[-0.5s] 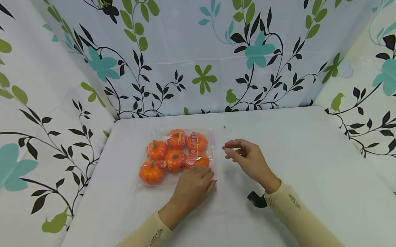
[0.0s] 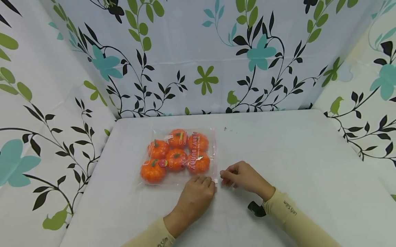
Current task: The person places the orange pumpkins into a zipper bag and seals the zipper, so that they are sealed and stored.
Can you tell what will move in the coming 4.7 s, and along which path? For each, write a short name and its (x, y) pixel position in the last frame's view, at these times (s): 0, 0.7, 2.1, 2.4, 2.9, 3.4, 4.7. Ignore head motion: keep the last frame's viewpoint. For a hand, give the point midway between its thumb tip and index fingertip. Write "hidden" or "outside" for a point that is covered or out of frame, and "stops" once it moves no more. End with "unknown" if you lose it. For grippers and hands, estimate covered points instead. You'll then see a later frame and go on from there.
clear zipper bag of orange pumpkins: (179, 156) (181, 156) (178, 159) (181, 160) (184, 161) (188, 163) (191, 158)
left hand: (209, 185) (209, 185) (206, 189) (207, 189) (210, 194) (214, 201) (218, 198)
right hand: (218, 177) (212, 185) (209, 165) (212, 163) (217, 156) (223, 143) (225, 130)

